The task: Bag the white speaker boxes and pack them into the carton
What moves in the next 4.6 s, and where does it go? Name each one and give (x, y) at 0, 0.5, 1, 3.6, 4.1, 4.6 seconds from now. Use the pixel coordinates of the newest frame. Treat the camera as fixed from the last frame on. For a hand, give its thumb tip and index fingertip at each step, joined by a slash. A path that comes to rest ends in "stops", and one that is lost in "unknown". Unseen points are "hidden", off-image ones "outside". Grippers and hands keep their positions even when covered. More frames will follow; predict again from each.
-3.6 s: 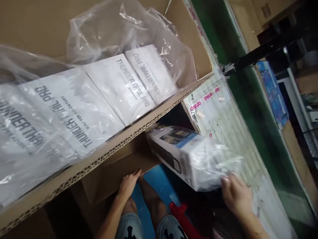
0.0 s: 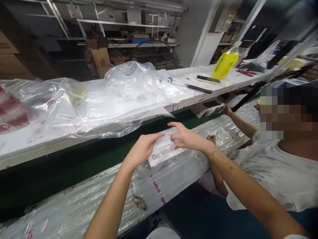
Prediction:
bagged white speaker box: (164, 149) outside outside hidden hidden hidden
left hand: (156, 141)/(165, 138) (114, 217)/(121, 213) outside unknown

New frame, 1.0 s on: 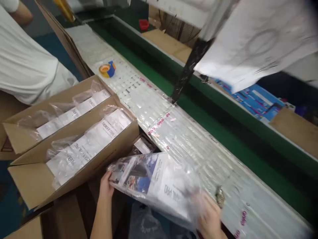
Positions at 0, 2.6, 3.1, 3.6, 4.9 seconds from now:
right hand: (196, 201)/(188, 197) (141, 170)/(138, 167) unknown

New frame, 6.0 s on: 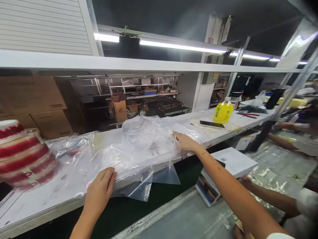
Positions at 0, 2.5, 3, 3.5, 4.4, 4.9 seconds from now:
clear plastic bag: (129, 163) outside hidden outside outside outside
left hand: (114, 174)/(115, 173) outside/(138, 202) unknown
right hand: (174, 141)/(173, 138) outside unknown

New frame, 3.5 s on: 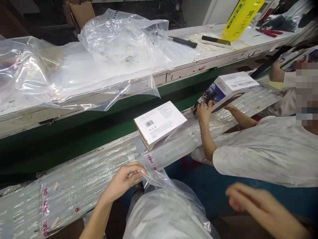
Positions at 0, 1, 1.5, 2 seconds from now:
clear plastic bag: (166, 206) (167, 188) (167, 163) (172, 181)
left hand: (144, 173)/(148, 177) (162, 159)/(163, 144) (164, 144)/(167, 153) (133, 136)/(135, 151)

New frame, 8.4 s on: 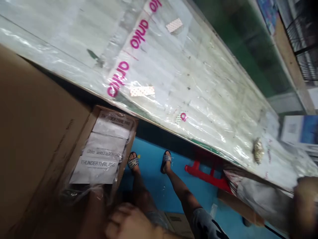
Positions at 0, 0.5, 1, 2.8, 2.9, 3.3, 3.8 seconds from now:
white speaker box: (299, 131) (299, 131) (288, 115) outside stops

